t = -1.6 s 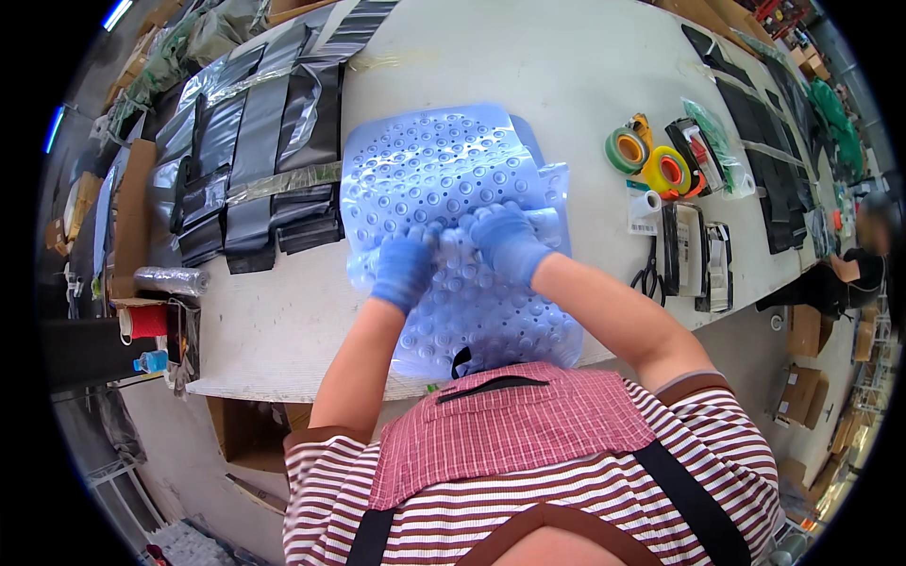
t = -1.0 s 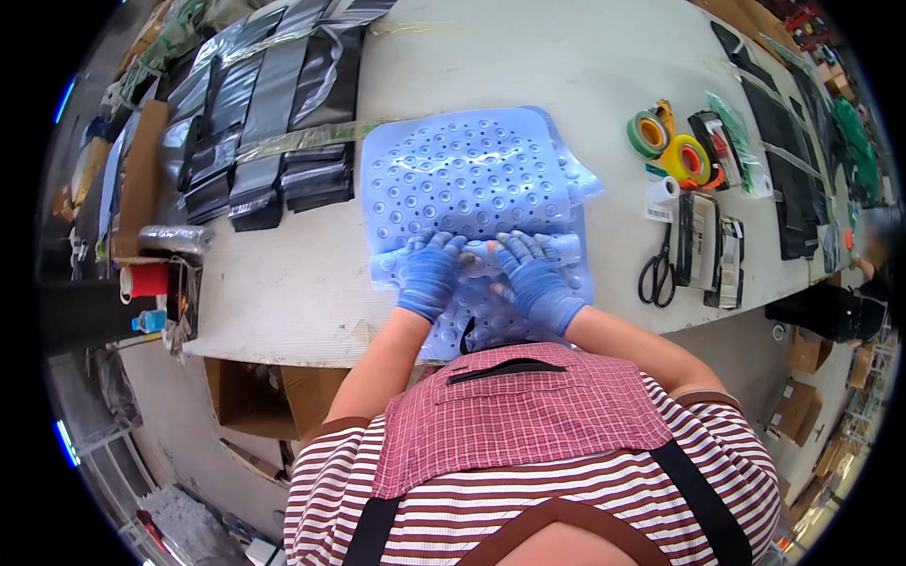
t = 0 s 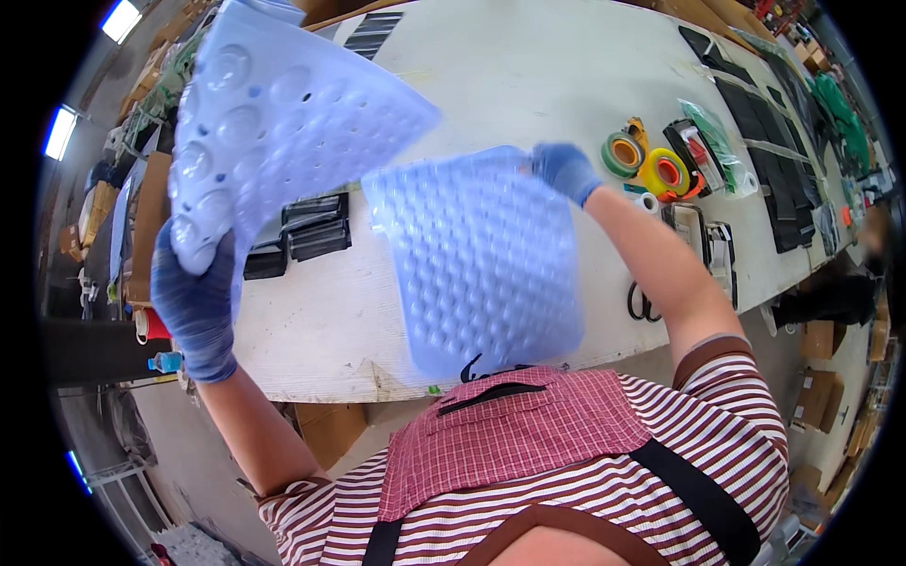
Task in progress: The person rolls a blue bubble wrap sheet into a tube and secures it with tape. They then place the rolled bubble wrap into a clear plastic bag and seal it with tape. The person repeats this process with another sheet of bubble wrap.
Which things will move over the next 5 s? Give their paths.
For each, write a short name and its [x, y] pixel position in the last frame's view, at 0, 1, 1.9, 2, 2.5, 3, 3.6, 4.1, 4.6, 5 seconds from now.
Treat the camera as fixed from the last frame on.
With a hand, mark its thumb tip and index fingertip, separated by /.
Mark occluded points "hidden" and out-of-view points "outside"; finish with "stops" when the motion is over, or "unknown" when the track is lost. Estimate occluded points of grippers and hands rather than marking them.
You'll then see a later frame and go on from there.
blue bubble-textured mat: [269, 127] [453, 271] [444, 264] [439, 258] [433, 242] [461, 282] [492, 301] [494, 304] [482, 307] [481, 314]
blue bubble-textured mat: [481, 262] [471, 103] stops
small roll of clear wrapping film: [744, 181] [744, 181] [744, 181] [744, 181] [744, 181] [744, 181] [744, 181] [744, 181] [740, 186] [759, 203]
left hand: [227, 234]/[196, 213] [475, 326]/[452, 290] [477, 314]/[475, 279] [474, 308]/[472, 274] [438, 250]/[424, 232] [449, 306]/[443, 273] [473, 334]/[472, 299] [468, 336]/[470, 298] [458, 344]/[459, 306] [461, 349]/[461, 307]
right hand: [523, 166]/[535, 162] [489, 317]/[481, 287] [479, 248]/[484, 232] [475, 260]/[478, 243] [438, 239]/[440, 205] [471, 289]/[468, 271] [638, 211]/[643, 206] [746, 201]/[751, 201] [742, 181]/[745, 192] [756, 213]/[753, 204]

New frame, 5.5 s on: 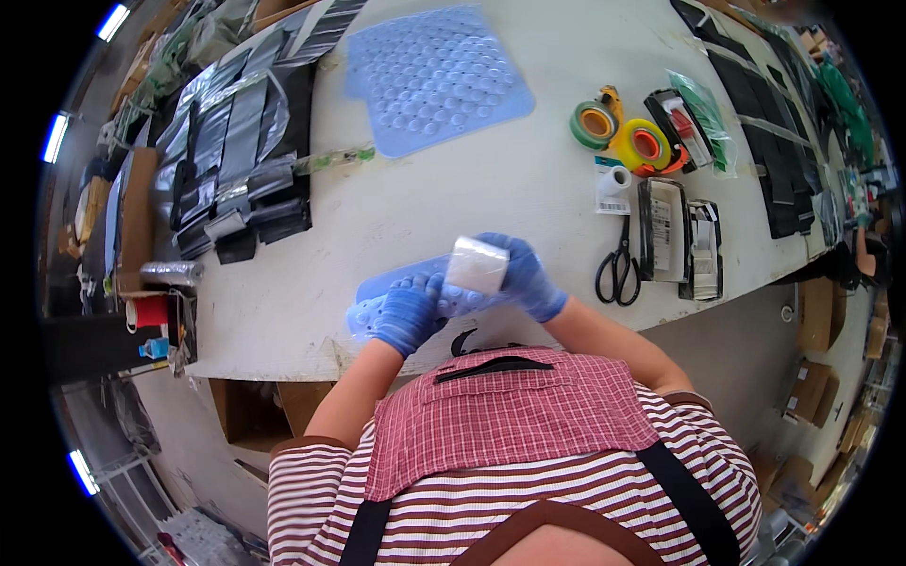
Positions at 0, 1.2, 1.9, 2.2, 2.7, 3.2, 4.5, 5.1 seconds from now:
blue bubble-textured mat: [432, 293] [445, 297] [445, 287] [445, 287] [441, 287] [422, 229] [421, 244] [401, 210]
small roll of clear wrapping film: [477, 266] [459, 304] [448, 230] [423, 237] [450, 248] [421, 207] [437, 261] [430, 306]
left hand: [444, 316]/[437, 277] [430, 285]/[434, 284] [459, 269]/[426, 225] [415, 239]/[416, 222] [441, 306]/[416, 266] [424, 249]/[401, 202] [438, 282]/[418, 240] [427, 237]/[415, 208]
right hand: [474, 271]/[470, 243] [458, 274]/[451, 271] [455, 238]/[458, 201] [459, 246]/[454, 220] [448, 256]/[442, 227] [419, 210]/[413, 196] [439, 258]/[430, 245] [445, 299]/[441, 293]

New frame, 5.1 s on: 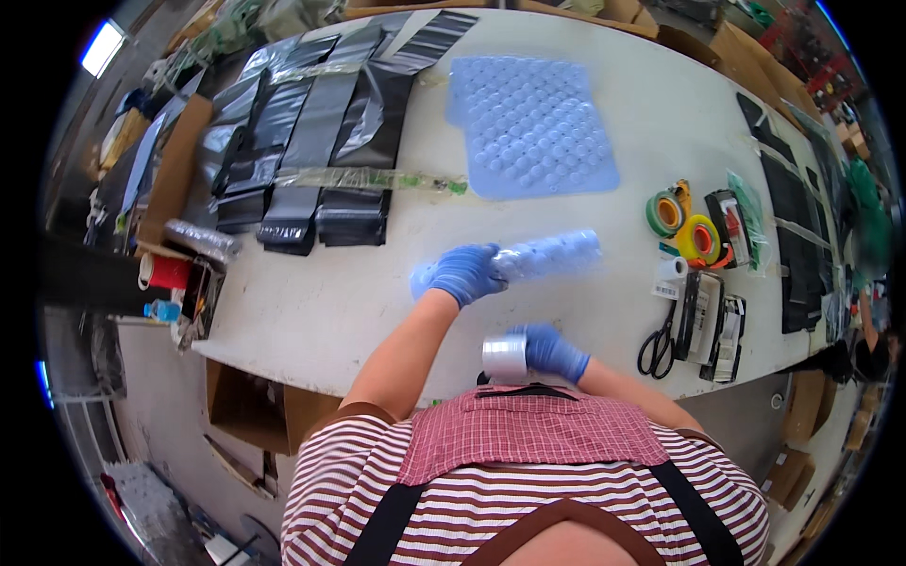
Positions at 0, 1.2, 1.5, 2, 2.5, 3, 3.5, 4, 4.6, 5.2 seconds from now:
blue bubble-textured mat: [507, 263] [337, 195] stops
blue bubble-textured mat: [531, 125] [522, 125] [531, 128] [532, 99] outside [503, 220] [531, 232] [529, 218] stops
small roll of clear wrapping film: [504, 355] [634, 297] [640, 301] stops
left hand: [500, 286]/[491, 255] [471, 175]/[460, 166] [474, 162]/[461, 163] [489, 33]/[496, 27] unknown
right hand: [506, 348]/[502, 342] [632, 315]/[645, 302] [628, 336]/[640, 321] [623, 335]/[636, 319] [649, 208]/[697, 183] [560, 284]/[560, 283] [582, 323]/[579, 321] [601, 327]/[612, 306] [532, 341]/[536, 318] [533, 320]/[544, 313]

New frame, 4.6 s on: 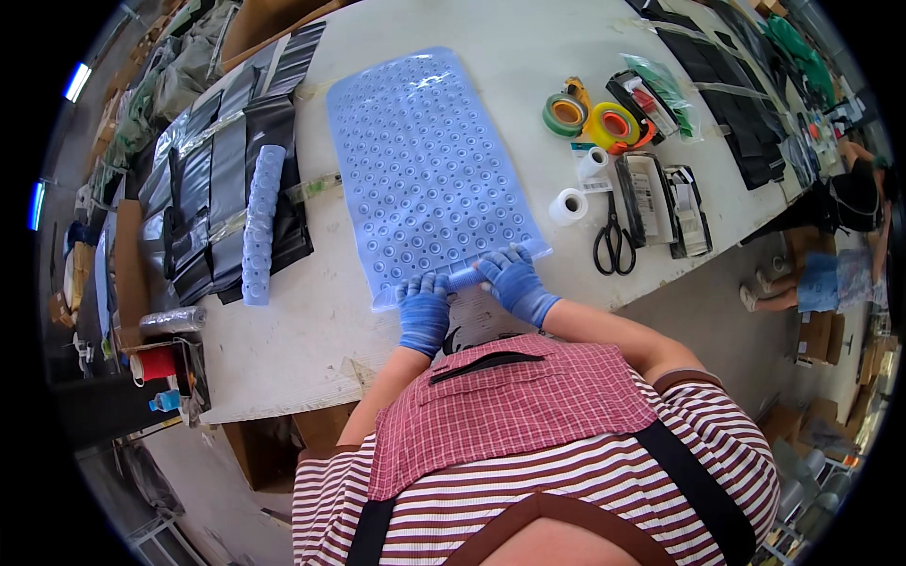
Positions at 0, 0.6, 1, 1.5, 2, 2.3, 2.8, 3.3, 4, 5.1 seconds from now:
blue bubble-textured mat: [429, 173] [426, 173] [422, 163] [419, 151] [416, 133] [409, 128] [424, 165] [436, 191] [440, 175] [455, 264]
left hand: [453, 297]/[440, 275] [451, 287]/[439, 265] [437, 258]/[424, 248] [426, 228]/[417, 219] [422, 193]/[419, 182] [418, 211]/[408, 179] [434, 217]/[421, 186] [440, 267]/[434, 225] [437, 221]/[432, 184] [451, 288]/[438, 252]
right hand: [482, 285]/[476, 262] [475, 264]/[485, 254] [468, 257]/[468, 241] [457, 230]/[454, 215] [450, 215]/[439, 179] [444, 199]/[435, 174] [456, 246]/[446, 209] [467, 246]/[456, 224] [466, 225]/[459, 191] [562, 196]/[561, 186]

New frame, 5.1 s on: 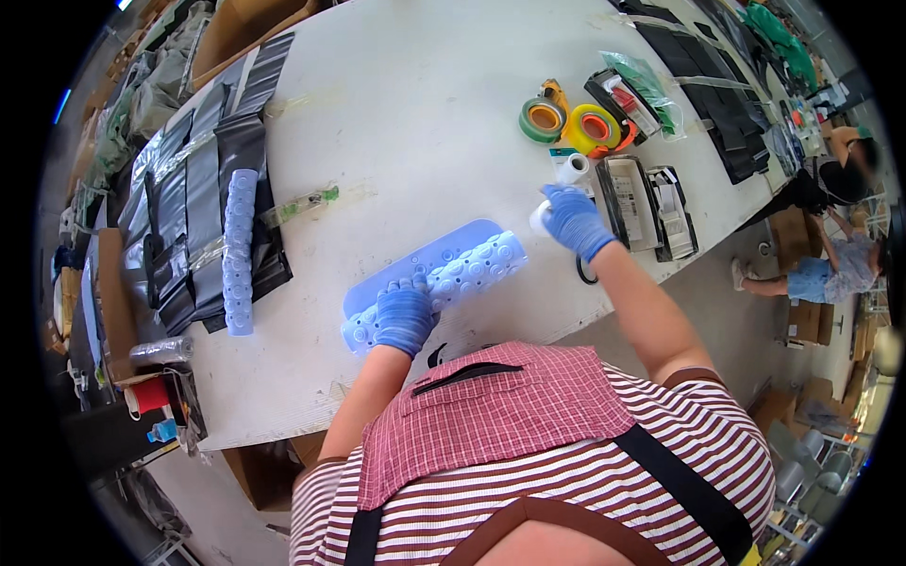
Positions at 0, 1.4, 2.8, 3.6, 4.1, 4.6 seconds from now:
blue bubble-textured mat: [435, 283] [416, 291] [439, 259] [418, 268] [432, 273] [419, 253]
small roll of clear wrapping film: [545, 218] [417, 269] [423, 295] [398, 259] [449, 309] [440, 326]
left hand: [432, 307]/[416, 272] [391, 272]/[398, 259] [401, 289]/[400, 270] [405, 293]/[385, 271] [430, 307]/[411, 273] [419, 272]/[408, 241]
right hand: [540, 207]/[538, 195] [409, 254]/[402, 251] [409, 277]/[403, 274] [393, 261]/[388, 252] [435, 285]/[427, 286] [442, 308]/[434, 305]

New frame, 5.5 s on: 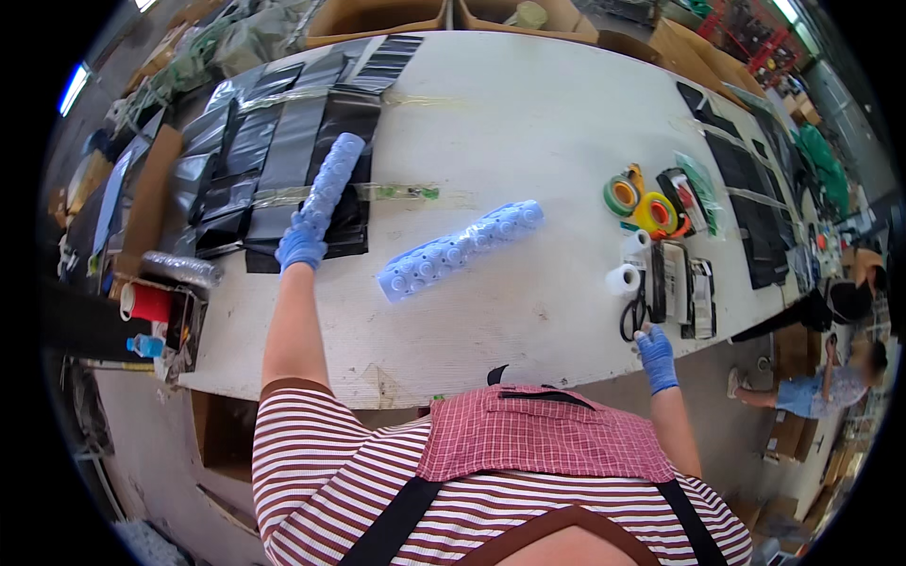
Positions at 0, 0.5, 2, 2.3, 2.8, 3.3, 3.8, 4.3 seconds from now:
blue bubble-textured mat: [324, 194] [387, 292] hidden hidden hidden hidden hidden hidden
yellow tape roll: hidden hidden [471, 252] [471, 252] [468, 258] [509, 229] [503, 259] [503, 259]
left hand: [317, 240]/[292, 212] [363, 334]/[335, 302] [475, 382]/[467, 375] [479, 327]/[473, 318] [485, 302]/[483, 293] [474, 300]/[473, 297] [478, 301]/[473, 304] [486, 299]/[485, 296]
right hand: [636, 331]/[641, 321] [601, 347]/[603, 332] [498, 285]/[499, 277] [498, 280]/[500, 275] [483, 268]/[477, 257] [508, 246]/[507, 240] [502, 277]/[504, 266] [501, 277]/[505, 265]

